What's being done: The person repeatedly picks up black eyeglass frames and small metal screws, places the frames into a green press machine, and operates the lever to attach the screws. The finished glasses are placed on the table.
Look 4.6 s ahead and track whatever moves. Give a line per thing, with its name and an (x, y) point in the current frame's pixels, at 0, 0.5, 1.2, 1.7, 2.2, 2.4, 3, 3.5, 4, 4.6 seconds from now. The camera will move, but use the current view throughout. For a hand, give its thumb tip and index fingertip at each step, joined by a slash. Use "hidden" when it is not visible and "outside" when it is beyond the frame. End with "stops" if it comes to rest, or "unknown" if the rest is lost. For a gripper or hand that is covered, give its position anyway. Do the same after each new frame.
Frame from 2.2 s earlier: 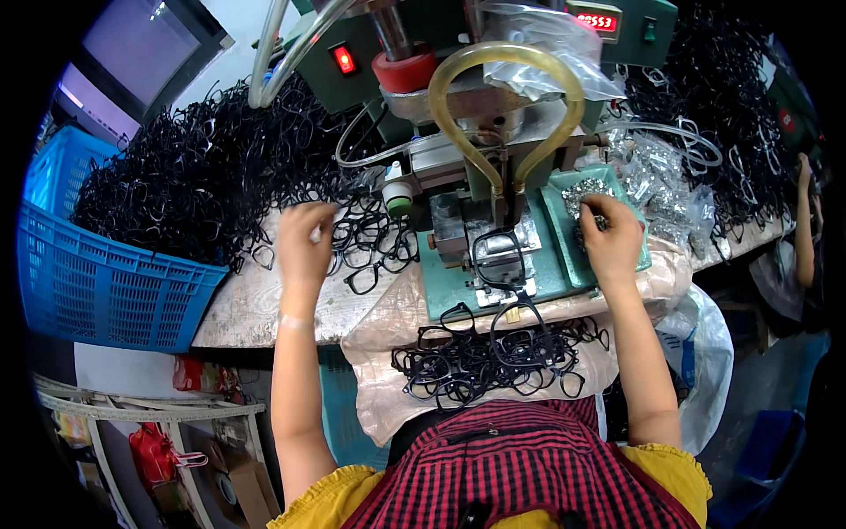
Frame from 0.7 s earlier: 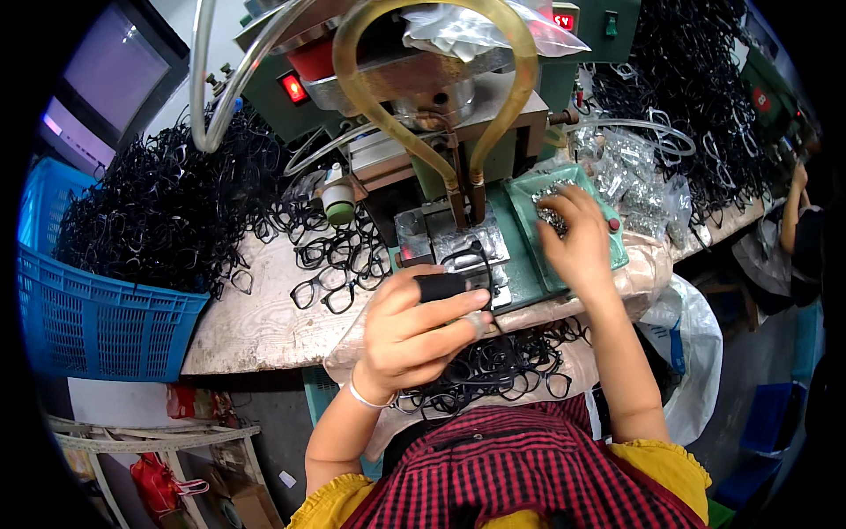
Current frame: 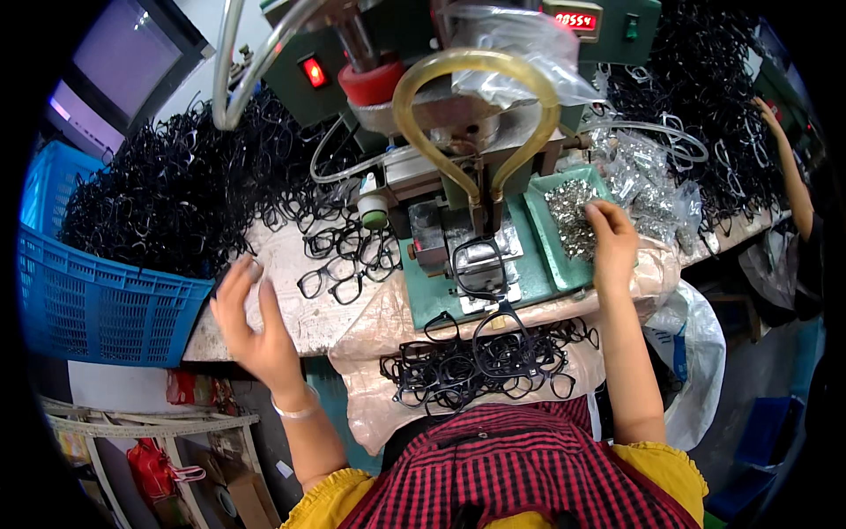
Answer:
black eyeglass frame: (325, 275) (325, 275) (359, 269) (487, 318) (485, 308) (490, 306) (490, 306) (490, 306) hidden hidden
black eyeglass frame: hidden hidden hidden hidden hidden hidden (330, 247) (329, 253) (394, 305) (430, 294)
left hand: (263, 283)/(256, 266) (302, 280)/(296, 272) (351, 249)/(366, 257) (496, 292)/(509, 311) (466, 317)/(495, 340) (355, 326)/(353, 319) (327, 252)/(314, 226) (324, 254)/(330, 249) (398, 327)/(396, 293) (443, 307)/(451, 291)
right hand: (590, 208)/(590, 204) (627, 256)/(631, 248) (495, 225)/(511, 195) (565, 221)/(572, 206) (572, 202)/(573, 193) (624, 226)/(624, 217) (616, 260)/(619, 250) (498, 226)/(509, 199) (486, 230)/(501, 189) (509, 260)/(511, 197)

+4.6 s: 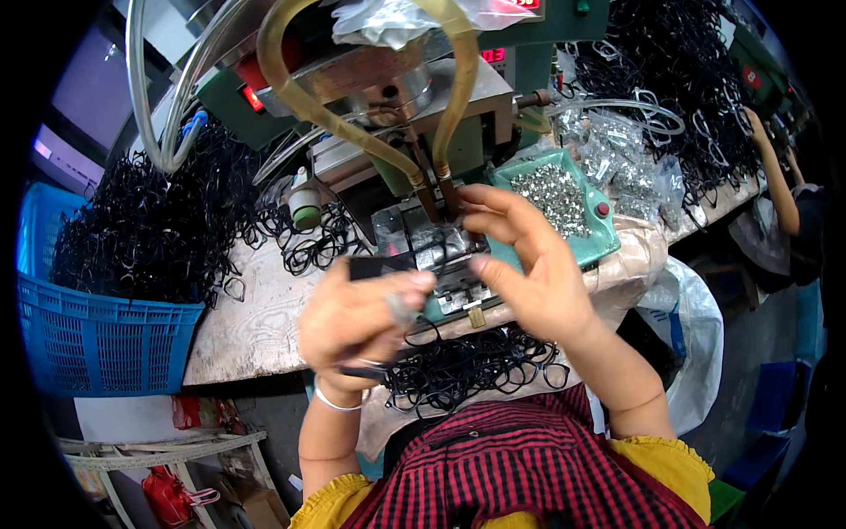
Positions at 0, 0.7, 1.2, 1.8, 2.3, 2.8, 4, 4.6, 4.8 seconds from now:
black eyeglass frame: (397, 302) (457, 309) (457, 309) (457, 309) hidden hidden hidden hidden hidden
black eyeglass frame: hidden hidden (310, 250) (325, 282) (363, 389) (468, 299) (476, 308) hidden hidden
black eyeglass frame: hidden hidden hidden hidden hidden hidden (298, 279) (317, 356) (461, 364)
left hand: (411, 314)/(418, 297) (362, 338)/(347, 323) (308, 253)/(314, 244) (303, 266)/(304, 247) (325, 354)/(374, 367) (472, 280)/(489, 290) (292, 277)/(297, 278) (296, 343)/(334, 348) (454, 312)/(478, 332)
right hand: (480, 258)/(477, 193) (553, 216)/(554, 210) (567, 224)/(566, 216) (466, 216)/(471, 184) (456, 249)/(475, 178) (532, 199)/(536, 194) (586, 254)/(584, 244) (447, 235)/(466, 185) (487, 229)/(478, 192)

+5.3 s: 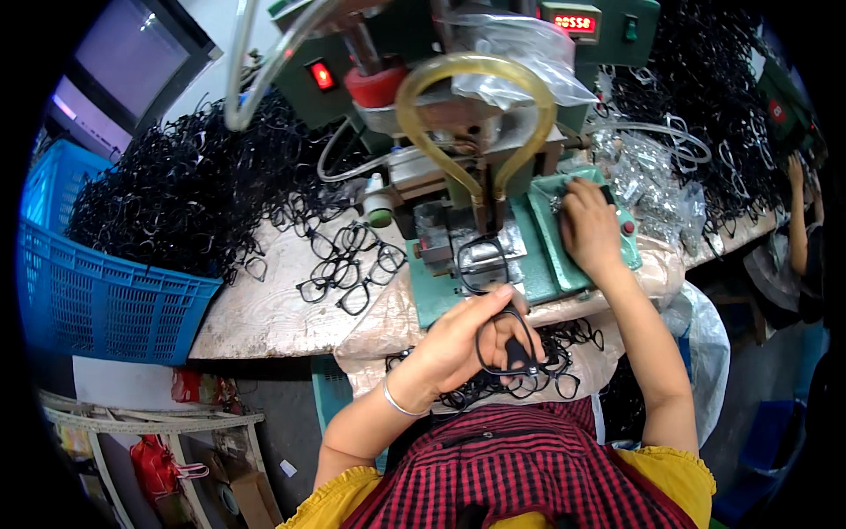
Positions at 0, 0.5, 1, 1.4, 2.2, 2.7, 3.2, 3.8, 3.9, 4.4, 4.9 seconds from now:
black eyeglass frame: hidden hidden (324, 236) (351, 253) (503, 301) (500, 304) (500, 304) (500, 304) (500, 304) hidden hidden
black eyeglass frame: hidden hidden hidden hidden hidden hidden (274, 276) (356, 253) (355, 248) (496, 309) (499, 306)
left hand: (500, 284)/(527, 308) (347, 239)/(353, 215) (322, 233)/(322, 227) (350, 253)/(348, 247) (491, 321)/(507, 309) (347, 274)/(350, 266) (266, 271)/(267, 274) (346, 244)/(350, 241) (346, 248)/(350, 238) (481, 327)/(497, 316) (487, 341)/(491, 324)
right hand: (570, 215)/(570, 202) (570, 206)/(570, 198) (610, 271)/(611, 262) (507, 222)/(523, 189) (584, 228)/(589, 220) (606, 214)/(606, 207) (636, 264)/(638, 257) (510, 223)/(522, 193) (509, 228)/(523, 192) (557, 228)/(559, 209) (588, 220)/(592, 216)

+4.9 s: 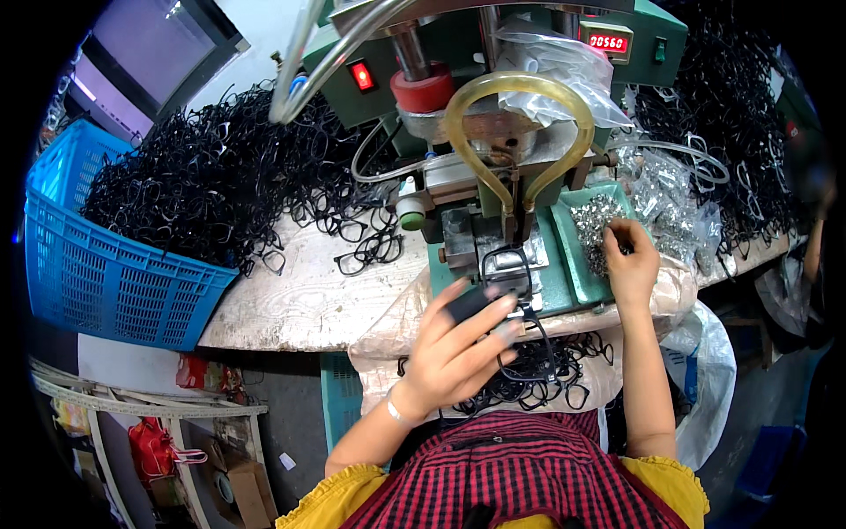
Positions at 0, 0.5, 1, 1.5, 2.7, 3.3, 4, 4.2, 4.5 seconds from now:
black eyeglass frame: (368, 254) (369, 246) (371, 263) (433, 314) (518, 315) (518, 315) (518, 315) hidden hidden
black eyeglass frame: hidden hidden hidden hidden hidden (350, 247) (372, 300) (328, 335) (324, 258)
left hand: (507, 347)/(512, 330) (381, 263)/(375, 254) (358, 264)/(373, 261) (475, 354)/(436, 334) (330, 222)/(333, 208) (350, 263)/(351, 247) (349, 257)/(373, 251) (342, 301)/(368, 274) (345, 226)/(366, 199)
right hand: (610, 234)/(613, 230) (600, 244)/(602, 236) (591, 270)/(594, 262) (532, 236)/(546, 207) (610, 234)/(611, 227) (601, 226)/(602, 217) (551, 224)/(549, 213) (533, 232)/(533, 218) (527, 235)/(537, 205)

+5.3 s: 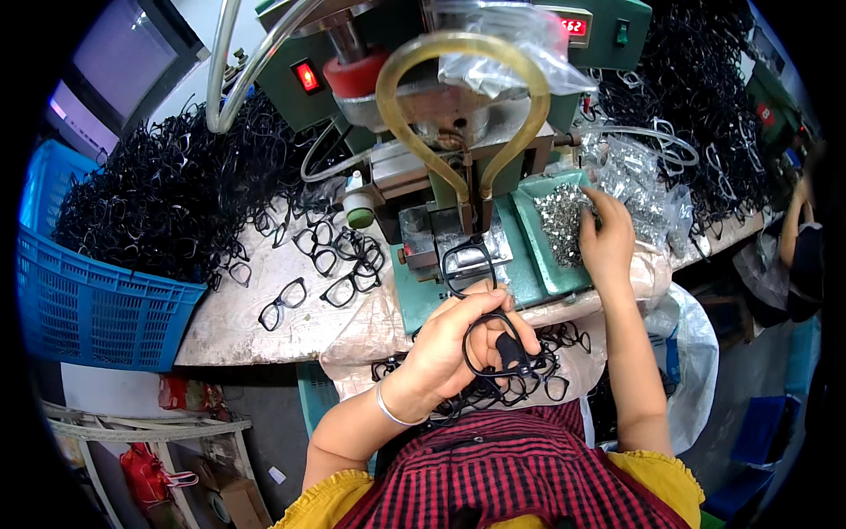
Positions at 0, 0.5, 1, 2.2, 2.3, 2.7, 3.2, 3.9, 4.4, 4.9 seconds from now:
black eyeglass frame: hidden hidden (274, 234) (400, 328) (337, 300) (283, 260) (284, 324) (269, 247) (354, 287) (478, 307)
left hand: (492, 282)/(510, 299) (279, 298)/(273, 278) (279, 223)/(280, 225) (386, 270)/(414, 280) (327, 267)/(363, 262) (283, 217)/(310, 198) (277, 289)/(300, 284) (260, 212)/(295, 192) (356, 251)/(389, 251) (490, 285)/(507, 303)
right hand: (590, 211)/(591, 193) (574, 206)/(578, 201) (568, 218)/(568, 210) (470, 239)/(491, 185) (468, 236)/(494, 183) (516, 228)/(527, 202) (587, 227)/(589, 221) (477, 239)/(499, 207) (492, 258)/(505, 204) (545, 226)/(548, 210)

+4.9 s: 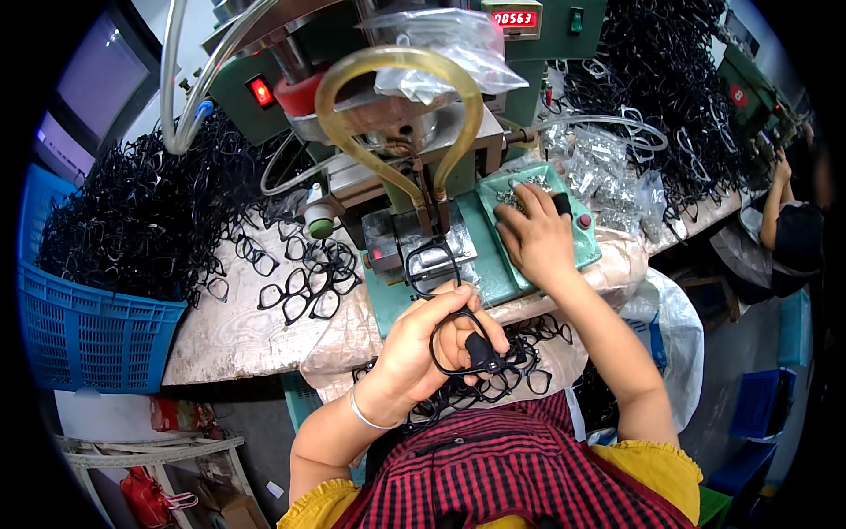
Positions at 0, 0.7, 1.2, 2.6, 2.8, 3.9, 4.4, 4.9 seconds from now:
black eyeglass frame: hidden (213, 275) (255, 255) (452, 312) (450, 310) (450, 310) hidden hidden
clear eyeglass frame: hidden hidden hidden (258, 281) (258, 281) (251, 277) (297, 286) (451, 310)
left hand: (458, 283)/(476, 301) (216, 281)/(212, 271) (259, 257)/(257, 253) (446, 334)/(455, 321) (343, 352)/(337, 335) (258, 277)/(257, 279) (261, 257)/(296, 232) (449, 328)/(456, 319)
right hand: (515, 222)/(517, 206) (543, 183)/(543, 179) (563, 236)/(563, 226) (503, 199)/(504, 192) (525, 214)/(526, 205) (473, 228)/(471, 215) (442, 248)/(458, 192) (542, 216)/(546, 209)

